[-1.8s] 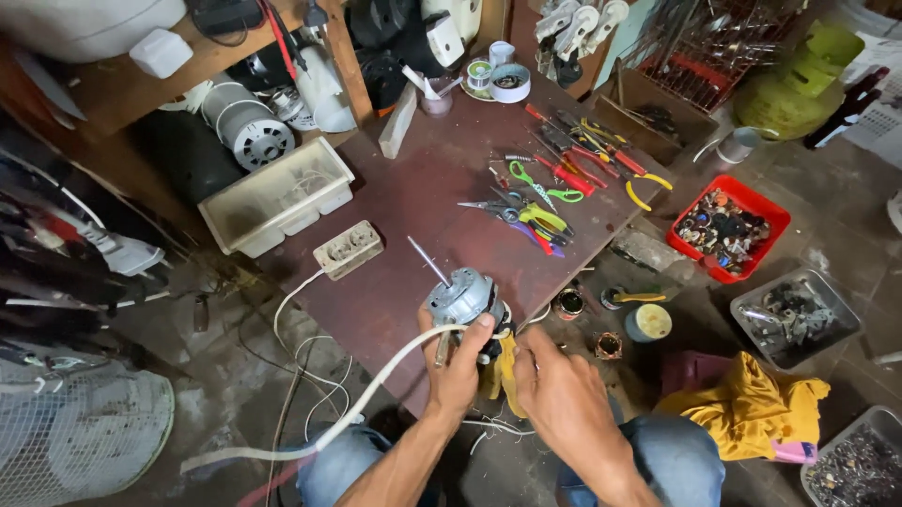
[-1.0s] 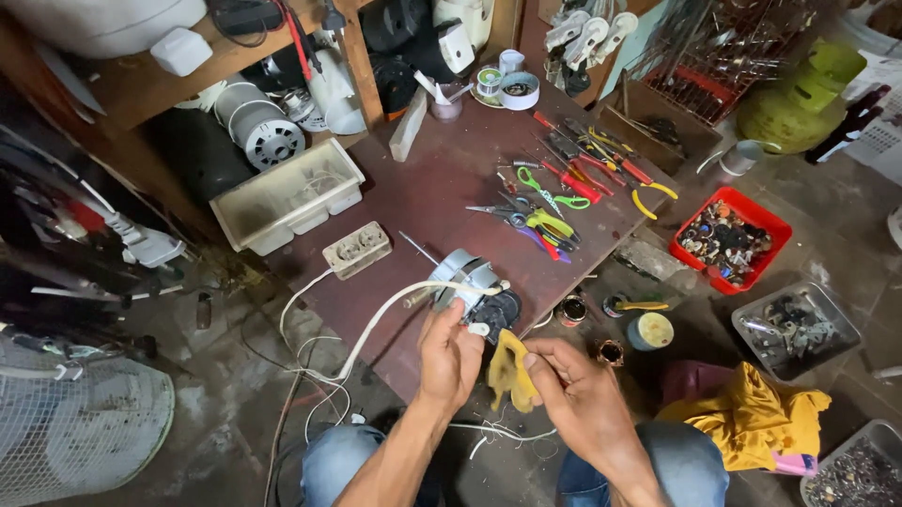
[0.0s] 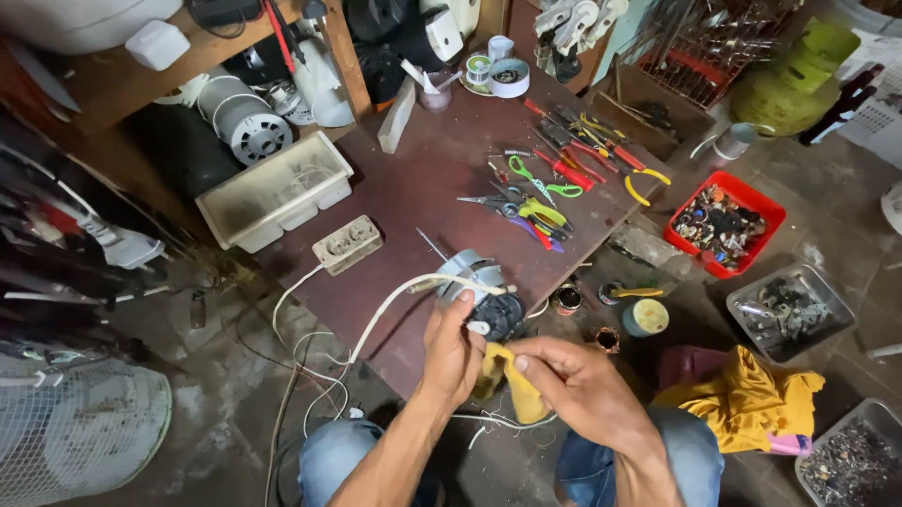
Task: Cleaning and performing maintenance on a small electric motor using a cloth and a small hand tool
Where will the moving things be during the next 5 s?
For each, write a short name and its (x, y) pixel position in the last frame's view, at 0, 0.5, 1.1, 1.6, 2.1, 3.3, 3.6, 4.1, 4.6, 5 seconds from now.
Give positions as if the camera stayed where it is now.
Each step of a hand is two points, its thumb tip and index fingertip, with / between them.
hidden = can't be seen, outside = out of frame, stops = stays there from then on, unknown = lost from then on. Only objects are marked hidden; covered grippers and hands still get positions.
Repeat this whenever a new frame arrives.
small electric motor with white cable: (479, 293) (474, 295) (494, 327) (475, 313) (463, 299) (478, 300) (475, 298) (474, 297) (464, 295) (464, 294)
small yellow cloth: (513, 380) (501, 360) (540, 368) (510, 378) (516, 376) (526, 354) (522, 351) (522, 347) (513, 343) (513, 346)
small red-handled screwdriver: (534, 366) (537, 365) hidden hidden hidden hidden (539, 393) (529, 395) hidden hidden
left hand: (469, 294)/(475, 279) (467, 291)/(476, 286) (461, 326)/(512, 312) (447, 314)/(466, 322) (438, 292)/(480, 283) (471, 300)/(470, 292) (463, 294)/(475, 289) (466, 301)/(435, 296) (457, 294)/(462, 296) (454, 291)/(470, 288)
right hand: (520, 363)/(504, 358) (519, 347)/(512, 326) (565, 336)/(555, 322) (534, 362)/(548, 400) (536, 375)/(566, 407) (527, 357)/(531, 381) (524, 353)/(515, 365) (519, 348)/(512, 367) (504, 356)/(504, 345) (511, 355)/(515, 361)

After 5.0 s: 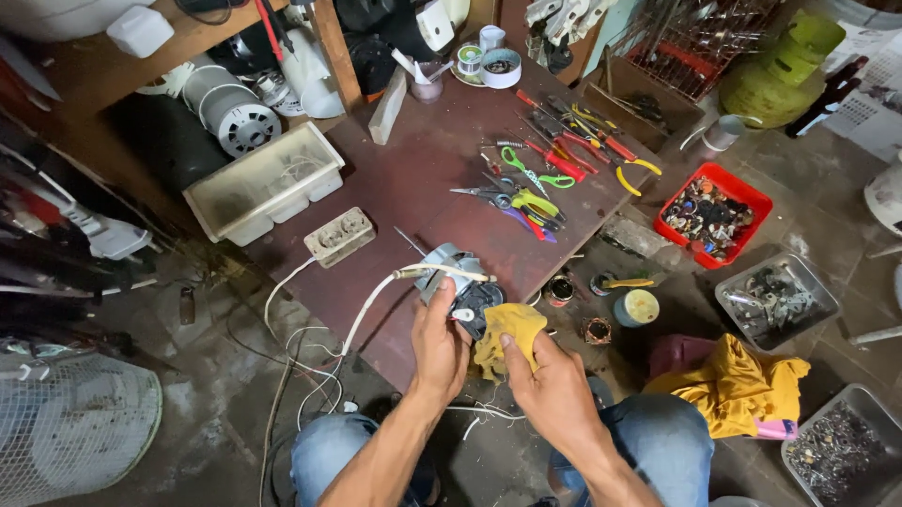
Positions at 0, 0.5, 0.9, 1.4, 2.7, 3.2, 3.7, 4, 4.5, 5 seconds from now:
left hand: (448, 281)/(463, 279) (464, 290)/(427, 288) (461, 288)/(423, 284) (465, 285)/(474, 277) (462, 287)/(453, 275) (459, 285)/(454, 279) (451, 282)/(454, 274) (466, 288)/(453, 281) (462, 280)/(466, 280) (470, 290)/(452, 281)
right hand: (505, 344)/(510, 350) (512, 348)/(500, 354) (527, 347)/(528, 345) (524, 345)/(520, 342) (504, 334)/(501, 356) (502, 332)/(506, 364) (502, 336)/(504, 365) (510, 340)/(510, 360) (504, 325)/(506, 364) (515, 340)/(522, 367)

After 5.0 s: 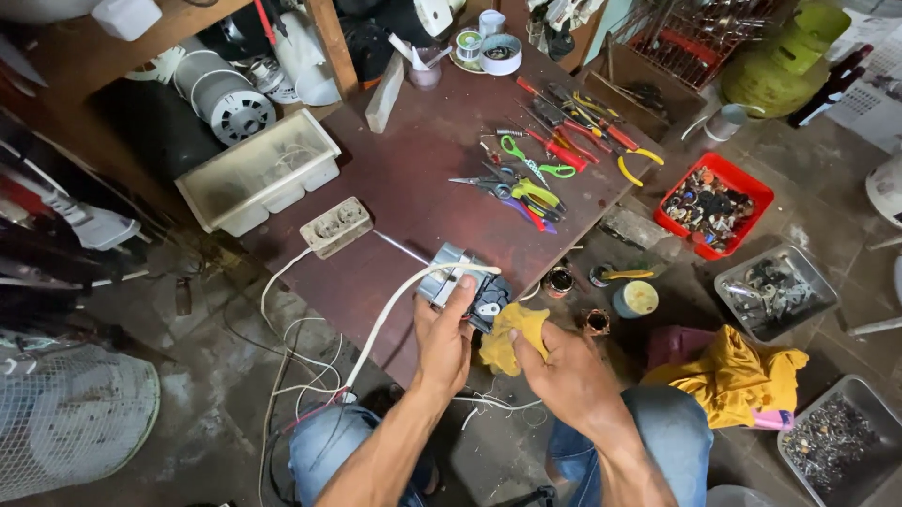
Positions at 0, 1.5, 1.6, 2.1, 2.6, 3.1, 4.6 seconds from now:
small electric motor with white cable: (462, 286) (465, 282) (466, 281) (465, 281) (443, 273) (372, 258) (376, 253)
small yellow cloth: (512, 337) (496, 344) (493, 343) (488, 340) (499, 339) (447, 235) (479, 269)
red toothbrush: (533, 215) (533, 215) (533, 215) (533, 215) (533, 215) (533, 215) (527, 188)
yellow-green handled snips: (531, 192) (531, 192) (531, 192) (531, 192) (531, 192) (531, 192) (554, 166)
left hand: (469, 282)/(450, 272) (476, 304)/(447, 260) (476, 302)/(446, 259) (469, 297)/(450, 267) (440, 284)/(436, 246) (354, 261)/(354, 226) (360, 253)/(367, 226)
right hand: (515, 332)/(521, 359) (504, 351)/(520, 359) (503, 354)/(517, 358) (508, 354)/(518, 359) (523, 337)/(534, 338) (430, 221)/(437, 214) (535, 206)/(537, 203)

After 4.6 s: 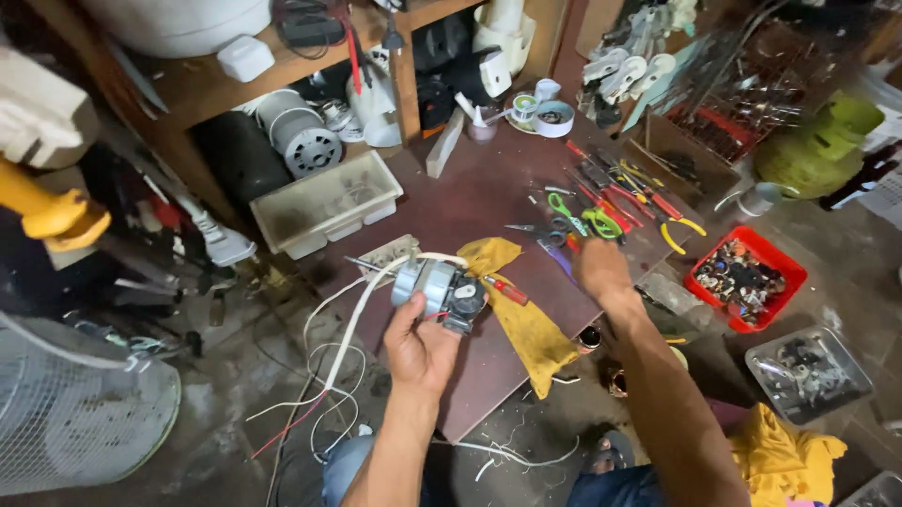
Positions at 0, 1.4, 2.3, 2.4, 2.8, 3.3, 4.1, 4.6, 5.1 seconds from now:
small electric motor with white cable: (437, 290) (472, 303) (468, 304) (473, 306) (466, 306) (447, 298) (430, 306) (421, 301) (406, 295)
red toothbrush: (572, 242) (531, 340) (544, 343) (540, 343) (550, 345) (550, 322) (499, 338) (486, 323) (473, 345)
left hand: (425, 289)/(431, 264) (463, 307)/(444, 287) (449, 299)/(463, 285) (455, 306)/(464, 289) (447, 312)/(453, 293) (426, 302)/(438, 278) (459, 318)/(402, 293) (445, 321)/(386, 286) (420, 306)/(388, 293)
right hand: (574, 260)/(575, 257) (556, 348)/(557, 353) (561, 351)/(555, 349) (548, 349)/(541, 350) (555, 346)/(555, 347) (575, 353)/(562, 333) (487, 383)/(498, 360) (472, 356)/(474, 339) (472, 396)/(477, 361)

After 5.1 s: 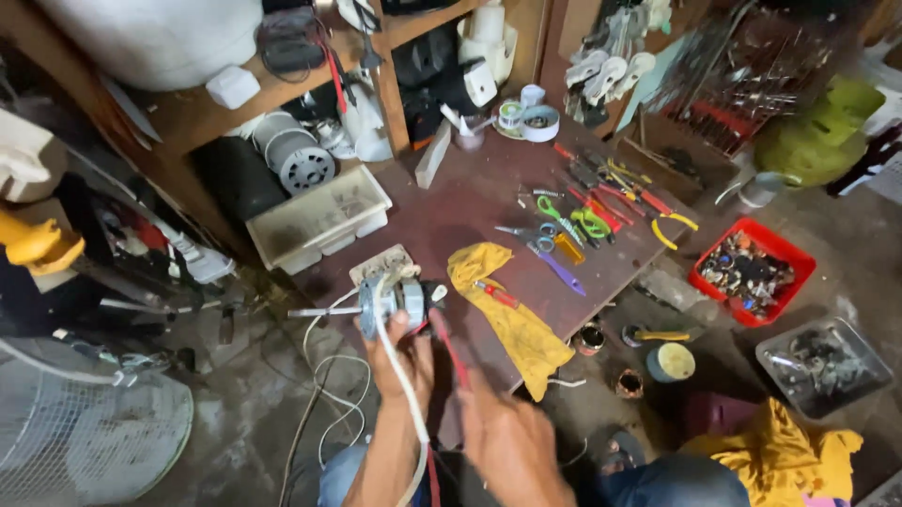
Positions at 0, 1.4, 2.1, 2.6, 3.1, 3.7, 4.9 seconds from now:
small electric motor with white cable: (395, 304) (448, 314) (465, 326) (472, 329) (472, 331) (495, 351) (455, 326)
red toothbrush: (451, 349) (509, 334) (533, 340) (542, 347) (537, 359) (534, 384) (537, 349)
left hand: (409, 314)/(378, 303) (433, 314)/(444, 294) (442, 303)/(463, 296) (452, 298)/(479, 291) (447, 309)/(477, 299) (485, 316)/(519, 327) (430, 300)/(448, 293)
right hand: (462, 400)/(467, 365) (553, 346)/(537, 327) (560, 346)/(545, 332) (573, 353)/(558, 340) (566, 361)/(549, 348) (567, 370)/(551, 363) (569, 356)/(548, 347)

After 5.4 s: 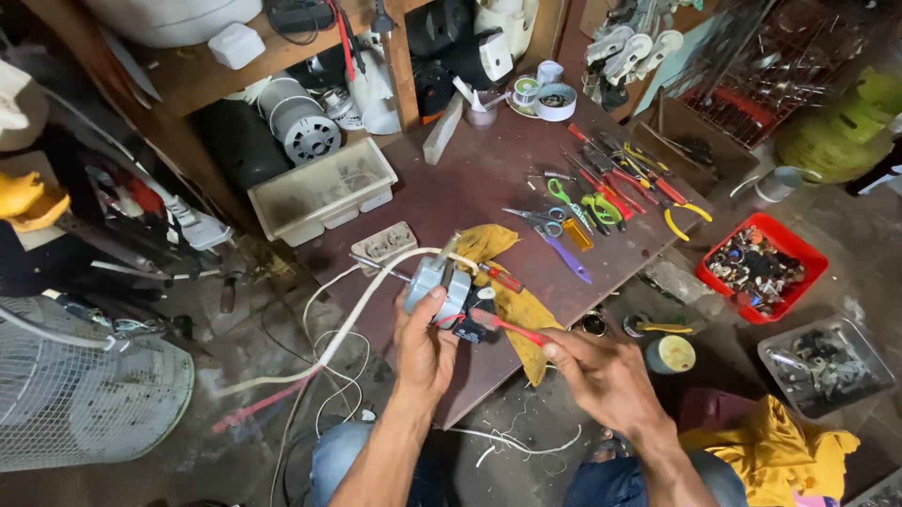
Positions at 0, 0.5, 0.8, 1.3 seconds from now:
small electric motor with white cable: (448, 297) (439, 296) (403, 287) (397, 283)
red toothbrush: (514, 328) (499, 324) (581, 261) (583, 257)
left hand: (438, 293)/(422, 276) (423, 291)/(409, 289) (375, 273)/(383, 270) (358, 265)/(388, 256)
right hand: (551, 349)/(538, 338) (528, 350)/(532, 334) (596, 293)/(595, 285) (482, 273)/(492, 249)

